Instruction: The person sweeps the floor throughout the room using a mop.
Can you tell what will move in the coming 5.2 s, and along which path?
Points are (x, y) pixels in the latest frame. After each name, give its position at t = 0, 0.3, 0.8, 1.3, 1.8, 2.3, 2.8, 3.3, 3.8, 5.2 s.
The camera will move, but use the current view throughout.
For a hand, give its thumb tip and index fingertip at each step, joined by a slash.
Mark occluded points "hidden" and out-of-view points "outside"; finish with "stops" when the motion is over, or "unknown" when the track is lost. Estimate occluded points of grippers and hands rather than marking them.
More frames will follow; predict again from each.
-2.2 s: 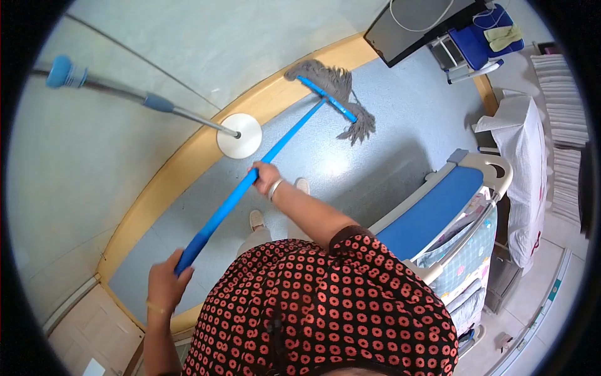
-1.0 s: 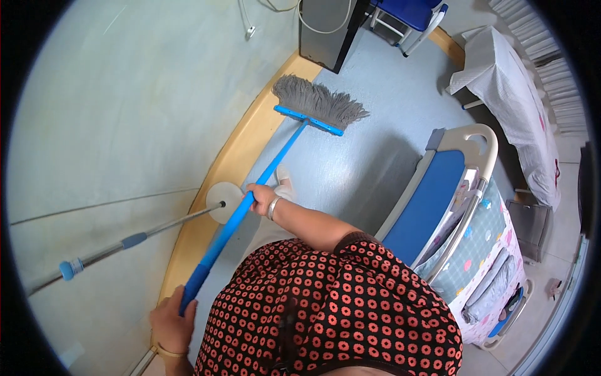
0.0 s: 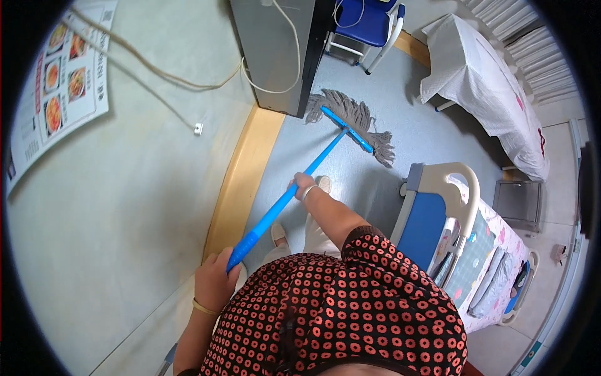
blue-handled mop with grey strings: (320, 158) (340, 109) (353, 71) (401, 100) (438, 125) (436, 109) (425, 73) (432, 57) (432, 46) (443, 52)
left hand: (238, 268)/(232, 251) (284, 201)/(279, 184) (331, 125)/(326, 100) (325, 96)/(334, 75) (399, 99)/(404, 95) (382, 62)/(392, 59) (393, 27)/(388, 21) (426, 43)/(417, 37) (428, 49)/(418, 46) outside
right hand: (295, 175)/(296, 176) (314, 131)/(314, 133) (318, 93)/(318, 96) (357, 111)/(356, 112) (412, 129)/(411, 131) (403, 114)/(401, 115) (384, 75)/(384, 76) (399, 62)/(398, 62) (408, 50)/(406, 51) (412, 42)/(410, 43)

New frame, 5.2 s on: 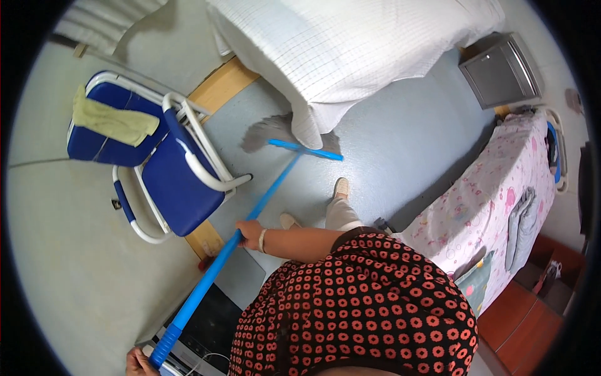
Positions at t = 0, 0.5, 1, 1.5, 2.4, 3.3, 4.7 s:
blue-handled mop with grey strings: (267, 196) (385, 150) (373, 121) (445, 134) (467, 104) (482, 64) (487, 87)
left hand: (136, 349)/(143, 352) (266, 261)/(258, 237) (282, 274)/(274, 260) (380, 158)/(382, 134) (430, 57)/(428, 50) (477, 54)/(472, 45) outside
right hand: (235, 224)/(237, 228) (347, 164)/(346, 163) (323, 145)/(325, 148) (401, 135)/(400, 136) (433, 110)/(433, 111) (454, 65)/(453, 65) (449, 77)/(448, 77)

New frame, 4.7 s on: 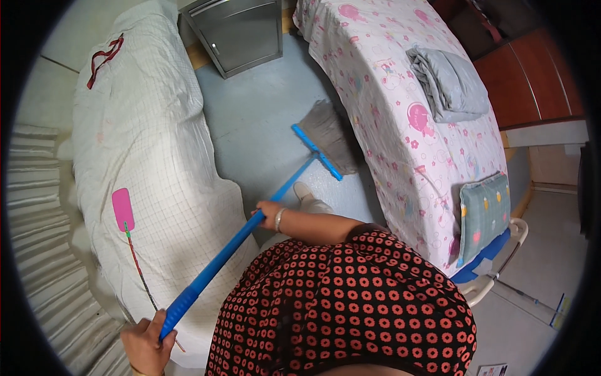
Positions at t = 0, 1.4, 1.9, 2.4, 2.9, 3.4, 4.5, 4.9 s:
blue-handled mop with grey strings: (280, 193) (396, 268) (387, 277) (381, 296) (387, 284) (417, 303) (406, 323) (444, 318)
left hand: (174, 339)/(163, 317) (425, 172)/(406, 178) (406, 277)/(374, 293) (368, 273)/(365, 261) (318, 311)/(323, 295) (394, 309)/(392, 300) (477, 275)/(487, 266) (473, 277)/(486, 268)
right hand: (256, 204)/(256, 207) (367, 237)/(368, 242) (345, 242)/(343, 242) (359, 265)/(357, 264) (354, 258)/(353, 257) (402, 283)/(401, 283) (340, 369)/(339, 369) (406, 344)/(404, 345)

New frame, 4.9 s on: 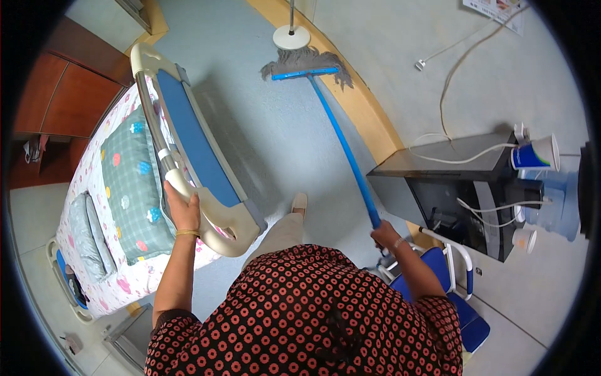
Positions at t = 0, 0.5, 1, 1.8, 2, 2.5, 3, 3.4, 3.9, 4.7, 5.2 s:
blue-handled mop with grey strings: (339, 133) (327, 151) (304, 115) (220, 50) (218, 48) (215, 27) (226, 2) outside (193, 7) (148, 20) (122, 25)
left hand: (193, 195)/(166, 180) (197, 201)/(166, 185) (197, 203)/(168, 188) (237, 109)/(232, 113) (220, 131)/(209, 131) (188, 72)/(185, 75) (209, 26)/(208, 33) outside outside (155, 0)/(152, 2) (127, 22)/(124, 23)
right hand: (372, 233)/(375, 233) (388, 273)/(392, 266) (401, 229)/(404, 223) (224, 112)/(227, 119) (210, 113)/(212, 117) (210, 60)/(211, 61) (224, 27)/(225, 28) (222, 2)/(223, 3) (199, 35)/(202, 36) (160, 44)/(161, 44) (131, 38)/(132, 37)

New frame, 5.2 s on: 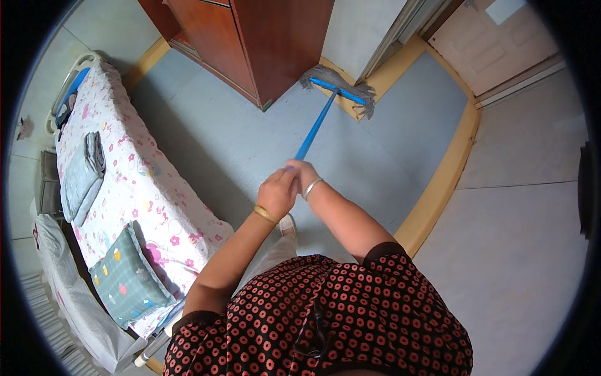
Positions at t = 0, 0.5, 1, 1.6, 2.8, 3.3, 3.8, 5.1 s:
blue-handled mop with grey strings: (313, 132) (320, 123) (383, 110) (446, 156) (438, 108) (463, 125) (464, 101) (471, 74)
left hand: (294, 184)/(294, 172) (272, 216)/(268, 191) (317, 128)/(326, 101) (427, 125)/(429, 116) (402, 96)/(402, 90) (454, 86)/(455, 82) (448, 68)/(449, 62) (462, 49)/(460, 48)
right hand: (288, 162)/(289, 165) (294, 148)/(293, 150) (334, 120)/(334, 123) (428, 162)/(428, 164) (403, 115)/(402, 116) (444, 138)/(444, 140) (439, 113)/(439, 113) (452, 82)/(452, 82)

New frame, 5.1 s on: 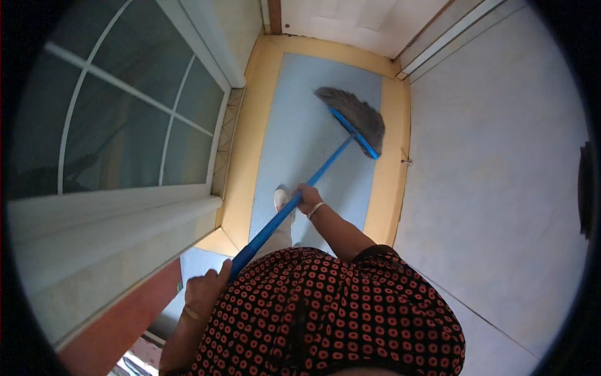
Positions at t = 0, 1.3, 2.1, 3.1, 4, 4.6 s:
blue-handled mop with grey strings: (318, 175) (361, 59) (299, 110) (293, 27) (269, 134) (294, 245)
left hand: (224, 281)/(226, 262) (326, 103)/(314, 91) (314, 251)/(291, 241) (291, 44)/(274, 38) (384, 326)/(346, 339) (488, 217)/(468, 238)
right hand: (300, 185)/(299, 187) (340, 89)/(339, 89) (282, 157)/(282, 158) (291, 56)/(291, 58) (292, 170)/(292, 169) (342, 243)/(340, 241)

